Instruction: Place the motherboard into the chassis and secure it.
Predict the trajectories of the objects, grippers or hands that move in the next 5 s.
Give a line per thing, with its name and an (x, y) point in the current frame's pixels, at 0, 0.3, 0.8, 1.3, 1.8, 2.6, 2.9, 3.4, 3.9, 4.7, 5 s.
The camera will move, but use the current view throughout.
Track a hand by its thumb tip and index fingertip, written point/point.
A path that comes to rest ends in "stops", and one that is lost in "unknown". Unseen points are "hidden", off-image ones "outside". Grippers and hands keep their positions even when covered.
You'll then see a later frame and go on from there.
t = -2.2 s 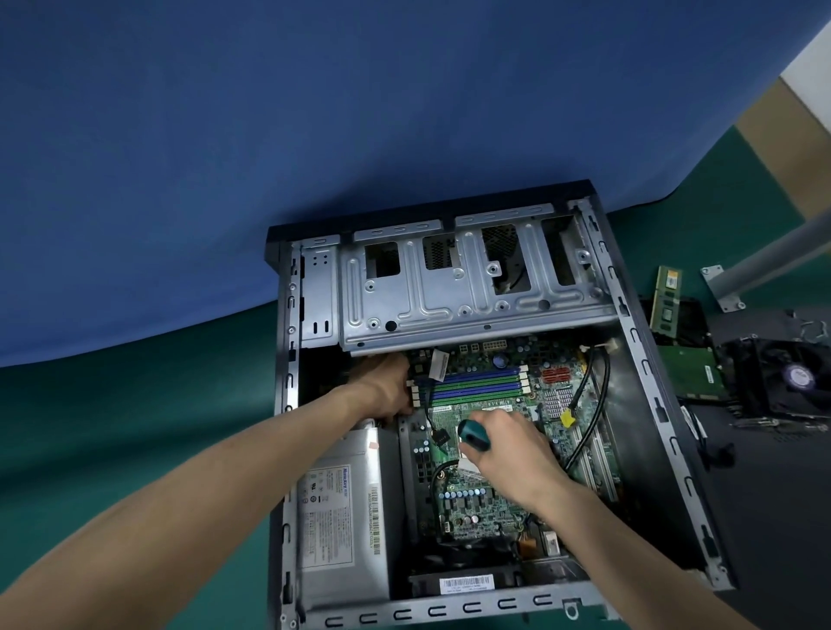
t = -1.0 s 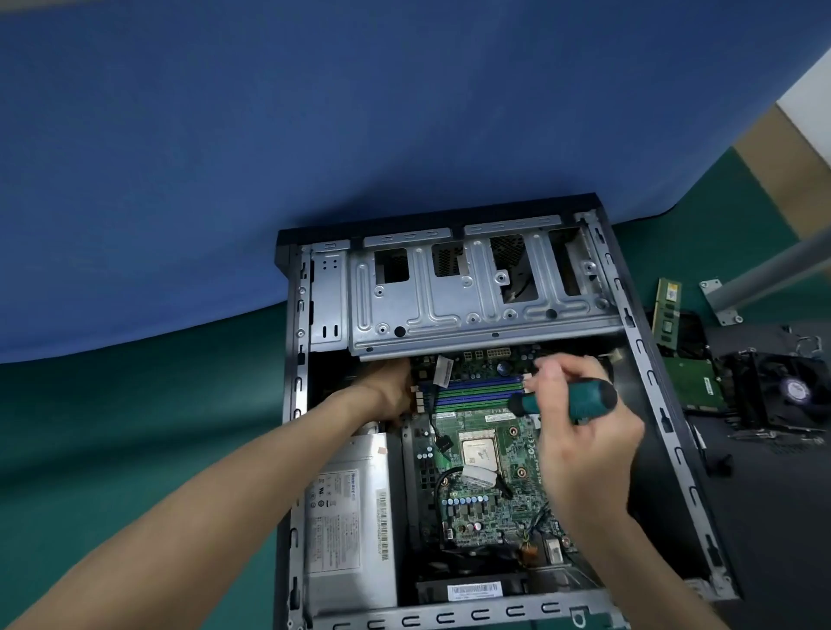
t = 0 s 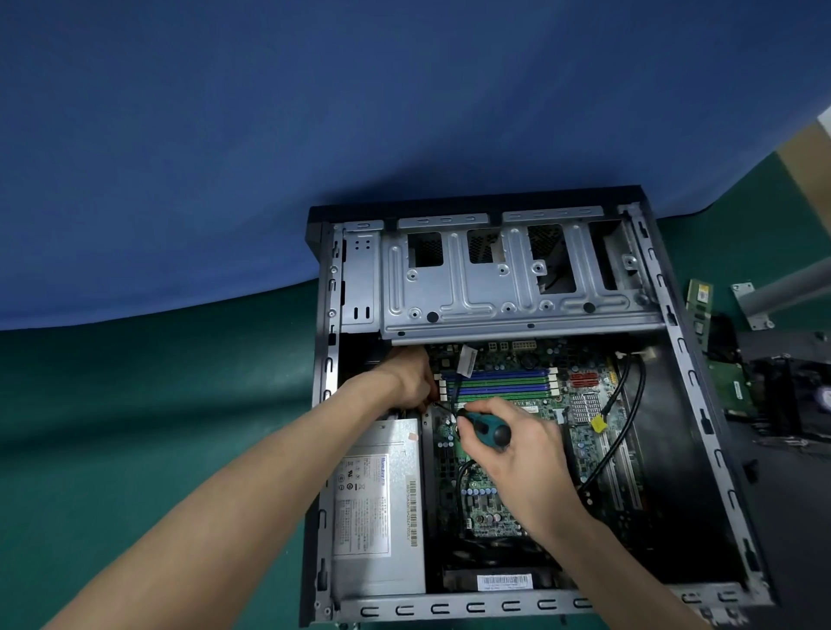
teal-handled screwdriver: (480, 425) (477, 425) (457, 387) (454, 372) (446, 379) hidden hidden (475, 377) outside (701, 552) outside
left hand: (421, 391)/(433, 390) (420, 389)/(434, 390) (437, 416)/(440, 400) (424, 389)/(442, 392) (420, 398)/(449, 399) (449, 403)/(453, 397) (438, 394)/(445, 387) (423, 384)/(441, 371) (641, 487)/(620, 490) (636, 498)/(615, 507) (779, 519)/(769, 493)
right hand: (459, 420)/(463, 414) (455, 420)/(460, 412) (432, 363)/(459, 421) (428, 365)/(455, 352) (415, 364)/(445, 357) (410, 356)/(449, 352) (427, 347)/(473, 366) (440, 369)/(475, 382) outside (696, 580)/(701, 523) (806, 456)/outside

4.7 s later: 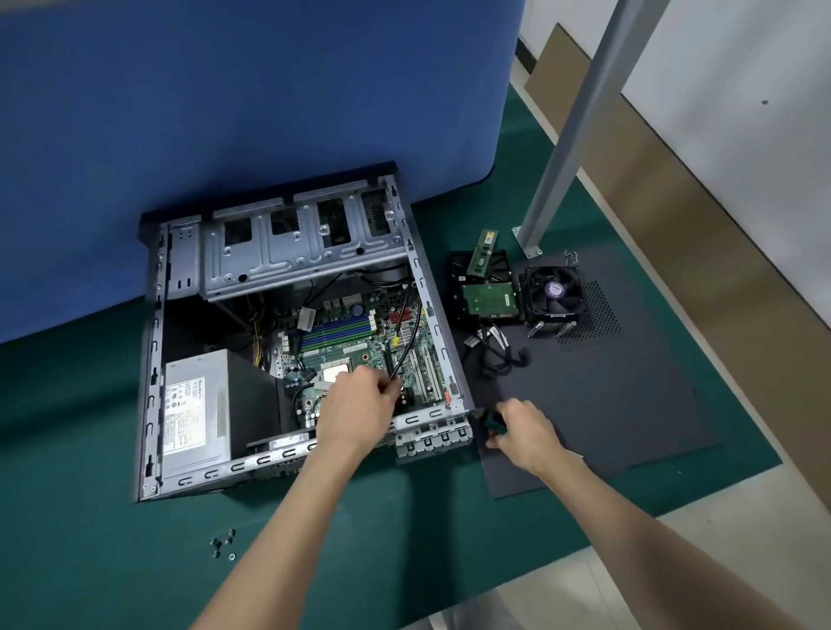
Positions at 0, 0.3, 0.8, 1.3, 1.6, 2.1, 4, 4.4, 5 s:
teal-handled screwdriver: (495, 423) (519, 330) (356, 325) (333, 312) (303, 327) (312, 329) (338, 332) stops
left hand: (397, 374)/(393, 388) (424, 342)/(422, 329) (315, 297)/(319, 291) (259, 335)/(259, 335) (270, 354)/(269, 354) (272, 330)/(271, 328) unknown
right hand: (488, 442)/(497, 405) (479, 314)/(490, 316) (314, 303)/(318, 311) (311, 327)/(308, 318) (303, 339)/(300, 325) (306, 346)/(293, 317) (321, 348)/(314, 302) stops

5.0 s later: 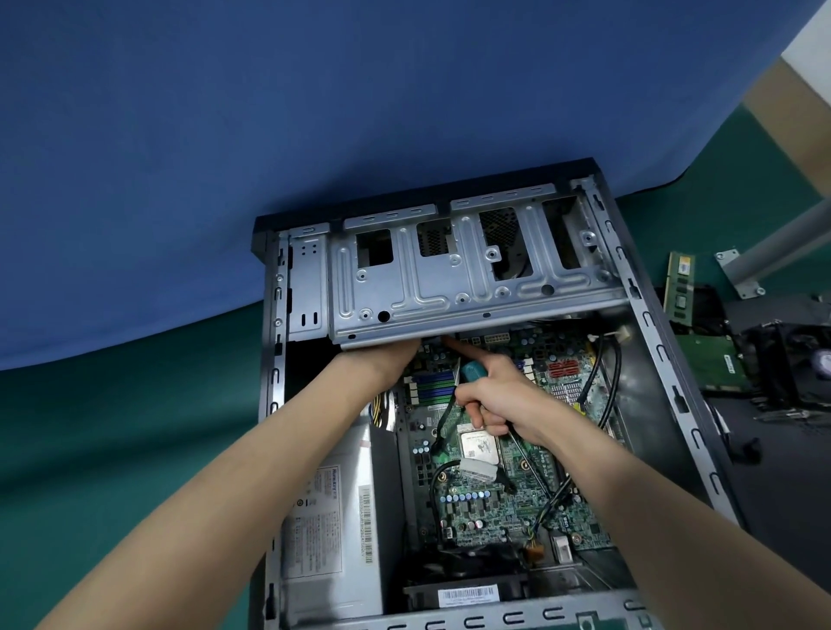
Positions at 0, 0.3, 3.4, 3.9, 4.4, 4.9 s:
teal-handled screwdriver: (478, 379) (466, 366) (473, 374) (479, 361) (547, 360) (466, 364)
right hand: (456, 397)/(445, 336) (448, 392)/(453, 388) (451, 399)/(448, 369) (451, 385)/(455, 379) (550, 322)/(532, 373) (438, 355)/(439, 360)

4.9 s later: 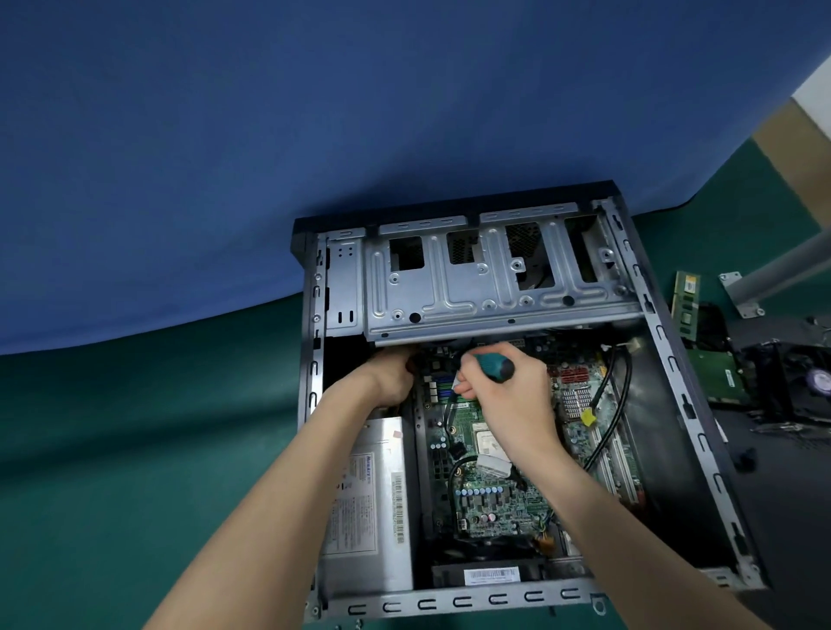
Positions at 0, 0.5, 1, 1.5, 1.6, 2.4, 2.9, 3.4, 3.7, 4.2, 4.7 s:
teal-handled screwdriver: (490, 366) (483, 371) (480, 372) (476, 372) (472, 373) (455, 357) (445, 355) (439, 358) (439, 362) (439, 359) (443, 356)
left hand: (406, 369)/(421, 345) (409, 369)/(425, 342) (410, 369)/(424, 341) (412, 369)/(424, 341) (412, 368)/(425, 342) (434, 370)/(441, 356) (439, 360)/(440, 349) (434, 365)/(438, 352) (433, 365)/(436, 357) (434, 363)/(438, 352) (424, 363)/(431, 350)
right hand: (463, 356)/(464, 361) (457, 360)/(459, 363) (456, 361)/(460, 362) (454, 364)/(458, 362) (449, 363)/(455, 362) (434, 344)/(450, 364) (415, 349)/(449, 350) (414, 348)/(446, 337) (405, 347)/(452, 353) (415, 342)/(440, 330) (416, 332)/(449, 327)

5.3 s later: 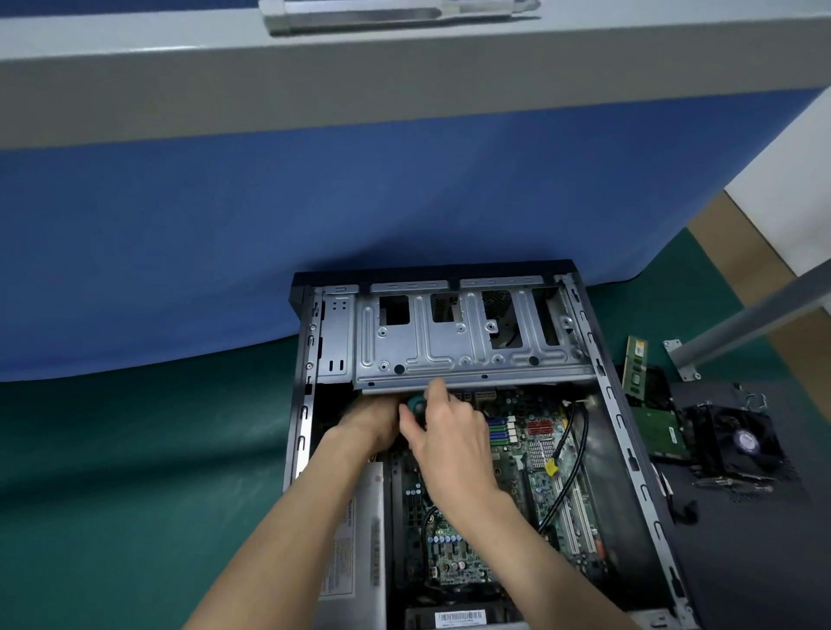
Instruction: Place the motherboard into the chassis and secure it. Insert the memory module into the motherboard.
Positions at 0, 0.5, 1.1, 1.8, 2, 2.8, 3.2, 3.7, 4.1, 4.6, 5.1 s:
teal-handled screwdriver: (417, 405) (494, 418) (741, 462) (674, 478) (648, 446) stops
green memory module: (635, 368) (635, 368) (635, 368) (635, 368) (635, 368) (641, 352) (633, 343) (488, 450) (468, 409) (464, 408) (447, 420)
left hand: (408, 411)/(413, 392) (373, 421)/(396, 390) (565, 507)/(550, 545) (546, 507)/(528, 535) (549, 466)/(537, 498) (534, 379)/(531, 354) (544, 407)/(532, 382) (453, 482)/(453, 472) (425, 471)/(418, 416) (402, 427)/(402, 405) (376, 423)/(388, 401)
right hand: (402, 392)/(426, 386) (470, 405)/(485, 423) (742, 477)/(737, 478) (658, 471)/(684, 487) (659, 412)/(669, 418) (665, 376)/(657, 360) (670, 370)/(667, 345) (532, 465)/(507, 448) (522, 435)/(500, 404) (521, 434)/(501, 404) (496, 433)/(479, 410)

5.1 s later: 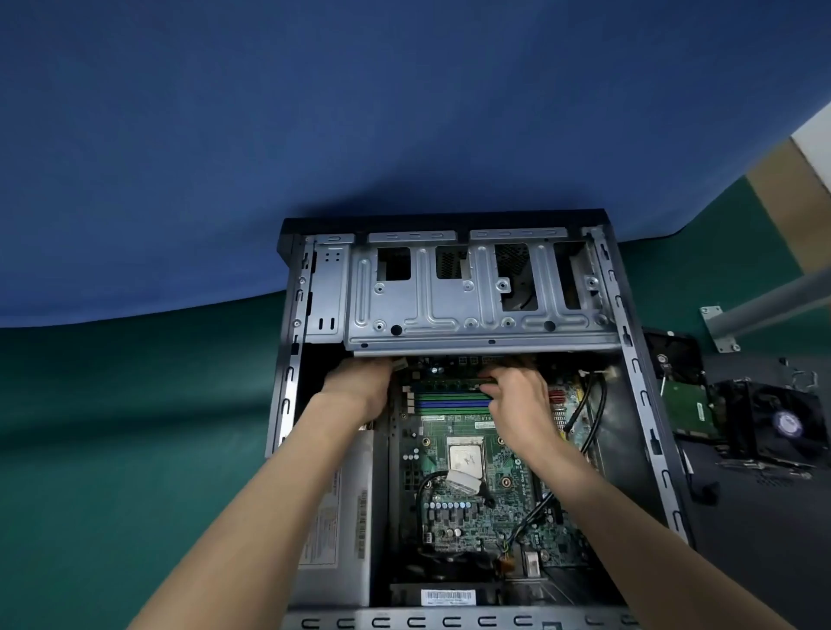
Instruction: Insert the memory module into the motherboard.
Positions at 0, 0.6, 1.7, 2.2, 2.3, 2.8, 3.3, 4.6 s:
green memory module: (452, 383) (444, 385) (485, 383) (489, 386) (488, 386) (488, 384) (496, 379) (498, 399)
left hand: (375, 384)/(389, 361) (402, 387)/(401, 383) (445, 379)/(460, 372) (447, 372)/(467, 371) (448, 373)/(467, 372) (452, 375)/(470, 374) (446, 380)/(473, 365) (461, 384)/(464, 386)
right hand: (504, 401)/(487, 374) (500, 408)/(482, 387) (525, 400)/(536, 380) (523, 400)/(523, 388) (524, 399)/(525, 387) (538, 390)/(519, 377) (513, 391)/(521, 371) (502, 396)/(501, 381)

